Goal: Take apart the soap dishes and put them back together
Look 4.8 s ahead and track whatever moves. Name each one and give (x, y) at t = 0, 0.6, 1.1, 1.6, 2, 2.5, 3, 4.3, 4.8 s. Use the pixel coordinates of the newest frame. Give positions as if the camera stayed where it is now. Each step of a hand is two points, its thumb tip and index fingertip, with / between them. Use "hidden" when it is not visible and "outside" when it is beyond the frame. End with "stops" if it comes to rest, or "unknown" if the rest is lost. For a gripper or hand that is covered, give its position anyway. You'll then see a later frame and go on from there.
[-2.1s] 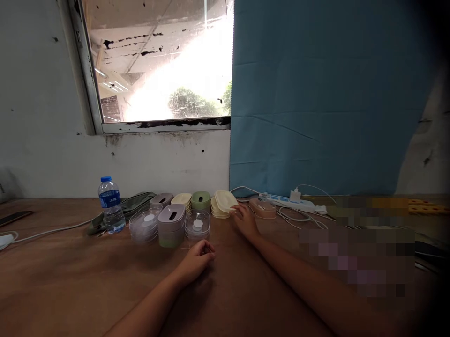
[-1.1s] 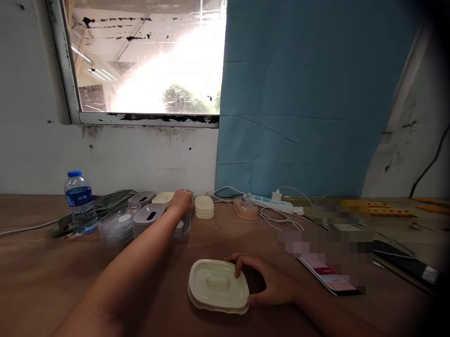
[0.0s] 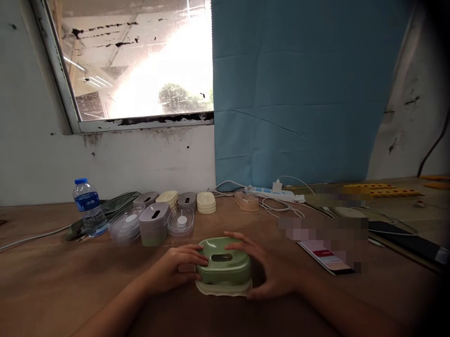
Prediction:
cream soap dish base: (224, 289) (219, 271) stops
green slotted soap tray: (223, 260) (223, 272) (220, 272) stops
clear lid with sticker: (181, 221) (181, 221) (181, 222) (182, 218) (183, 209) (208, 230) (202, 225) (227, 249) (223, 256)
left hand: (200, 280)/(210, 266) (183, 249)/(189, 235) (168, 238)/(181, 222) (173, 233)/(181, 224) (172, 227)/(164, 223) (186, 240)/(178, 228) (192, 263)/(198, 266) (180, 245)/(181, 247) (181, 249)/(185, 252)
right hand: (251, 298)/(228, 249) (250, 309)/(220, 255) (251, 308)/(223, 249) (250, 305)/(223, 248) (248, 301)/(224, 243) (238, 258)/(234, 224) (234, 259)/(232, 237) (241, 275)/(236, 235) (239, 283)/(232, 242)

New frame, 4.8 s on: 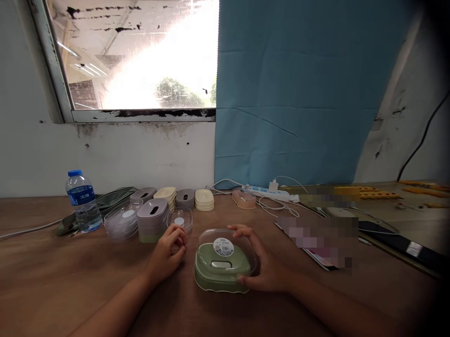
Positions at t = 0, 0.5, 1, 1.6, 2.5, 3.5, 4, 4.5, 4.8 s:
green slotted soap tray: (222, 269) (222, 269) (222, 269) (223, 269) (221, 269) (238, 229) (230, 210) (242, 189) (245, 191)
clear lid with sticker: (226, 253) (222, 260) (222, 260) (223, 261) (221, 259) (238, 224) (231, 206) (243, 186) (246, 188)
left hand: (183, 245)/(187, 248) (187, 252)/(194, 249) (194, 260)/(202, 250) (195, 262)/(206, 249) (197, 268)/(201, 255) (188, 255)/(199, 240) (187, 257)/(199, 244) stops
right hand: (242, 279)/(236, 239) (236, 287)/(226, 246) (238, 292)/(219, 247) (248, 301)/(222, 239) (243, 297)/(219, 243) (240, 246)/(241, 218) (232, 220)/(236, 202) (240, 194)/(249, 184) (243, 195)/(254, 184)

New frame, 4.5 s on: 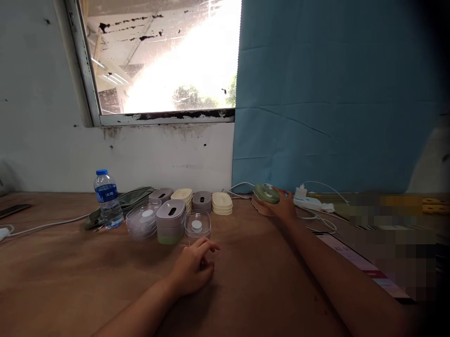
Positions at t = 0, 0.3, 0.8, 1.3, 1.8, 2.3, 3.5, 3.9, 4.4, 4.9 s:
cream soap dish base: (221, 199) (221, 199) (221, 199) (221, 199) (221, 199) (231, 206) (244, 264) stops
grey slotted soap tray: (202, 198) (202, 198) (202, 198) (202, 198) (202, 198) (202, 198) (206, 200) (207, 198) (209, 193) (211, 188)
left hand: (209, 266)/(221, 255) (209, 266)/(222, 257) (207, 269)/(222, 259) (208, 269)/(222, 260) (209, 267)/(222, 260) (210, 259)/(218, 255) (210, 206)/(217, 201) (213, 203)/(211, 199) unknown
right hand: (263, 199)/(273, 188) (266, 201)/(279, 189) (264, 201)/(279, 191) (247, 207)/(247, 199) (228, 208)/(224, 205) (244, 222)/(239, 218) (270, 255)/(253, 252) stops

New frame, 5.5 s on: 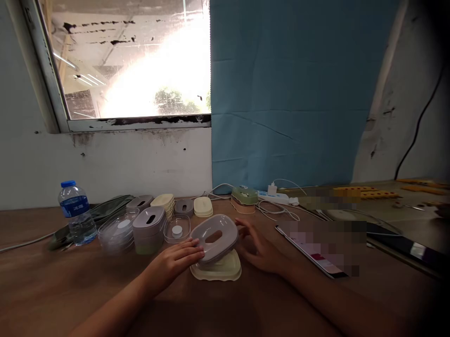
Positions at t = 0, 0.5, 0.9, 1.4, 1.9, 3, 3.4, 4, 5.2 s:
cream soap dish base: (217, 268) (217, 268) (217, 268) (217, 268) (217, 268) (217, 268) (217, 268) (217, 268) (222, 250)
grey slotted soap tray: (214, 239) (211, 250) (212, 255) (213, 259) (215, 263) (215, 263) (215, 263) (215, 263) (223, 251)
clear lid with sticker: (177, 230) (177, 230) (177, 230) (177, 230) (178, 228) (206, 236) (216, 250) (217, 255) (224, 245)
left hand: (191, 264)/(206, 256) (189, 262)/(202, 256) (187, 264)/(202, 260) (180, 253)/(194, 245) (173, 242)/(181, 232) (183, 237)/(177, 237) (192, 244)/(186, 242) (194, 244)/(191, 251) (198, 255)/(195, 257)
right hand: (241, 248)/(235, 221) (242, 262)/(228, 239) (244, 277)/(229, 256) (246, 278)/(232, 265) (245, 276)/(233, 265) (238, 265)/(234, 226) (236, 270)/(226, 238) (241, 276)/(228, 242) (238, 275)/(234, 243)

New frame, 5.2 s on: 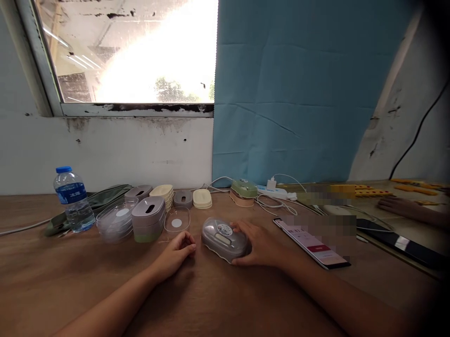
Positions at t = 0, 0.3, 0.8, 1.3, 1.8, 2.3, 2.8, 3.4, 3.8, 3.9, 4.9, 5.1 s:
grey slotted soap tray: (224, 242) (228, 221) (221, 198) stops
clear lid with sticker: (225, 235) (229, 216) (222, 194) stops
cream soap dish base: (202, 197) (202, 197) (202, 197) (202, 197) (199, 197) (193, 208) (201, 246) (203, 271) (202, 271) (201, 271) (206, 273) (206, 273)
grey slotted soap tray: (183, 198) (183, 198) (183, 198) (183, 198) (183, 198) (183, 198) (183, 198) (183, 198) (181, 199) (182, 199) (204, 218) (212, 237)
left hand: (197, 244)/(195, 246) (190, 255)/(194, 257) (190, 256)/(194, 256) (191, 255)/(194, 256) (189, 256)/(193, 256) (182, 243)/(185, 242) (177, 242)/(181, 237) (189, 249)/(192, 251) (189, 250)/(193, 250) (189, 250)/(192, 250) (189, 237)/(189, 247) (183, 230)/(187, 225)
right hand: (237, 264)/(234, 234) (229, 234)/(235, 220) (218, 205)/(223, 198) (211, 203)/(209, 194) (206, 205)/(202, 202) (212, 226)/(207, 220) (231, 251)/(220, 248) (217, 237)/(212, 234) (185, 203)/(183, 200) (183, 204)/(182, 200) (227, 230)/(217, 220) (239, 248)/(226, 240)

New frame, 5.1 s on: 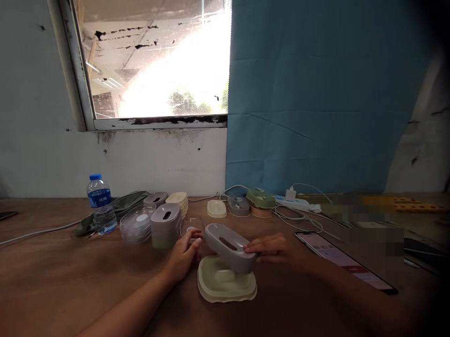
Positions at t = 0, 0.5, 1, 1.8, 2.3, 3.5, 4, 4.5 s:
cream soap dish base: (226, 280) (226, 280) (226, 280) (230, 269) (235, 273) stops
grey slotted soap tray: (229, 247) (223, 261) (228, 261) (230, 270) (230, 273) (236, 278) stops
clear lid with sticker: (192, 227) (192, 227) (192, 227) (192, 227) (192, 230) (230, 250) (236, 262) (236, 269)
left hand: (200, 238)/(203, 233) (207, 254)/(207, 250) (221, 274)/(209, 257) (227, 304)/(212, 268) (194, 249)/(203, 236) (203, 240)/(204, 242) (208, 247)/(210, 255) (213, 256)/(213, 257)
right hand: (258, 261)/(244, 252) (252, 268)/(239, 260) (255, 292)/(238, 252) (260, 303)/(236, 243) (260, 304)/(234, 248) (254, 271)/(246, 232) (263, 292)/(246, 246) (266, 297)/(245, 254)

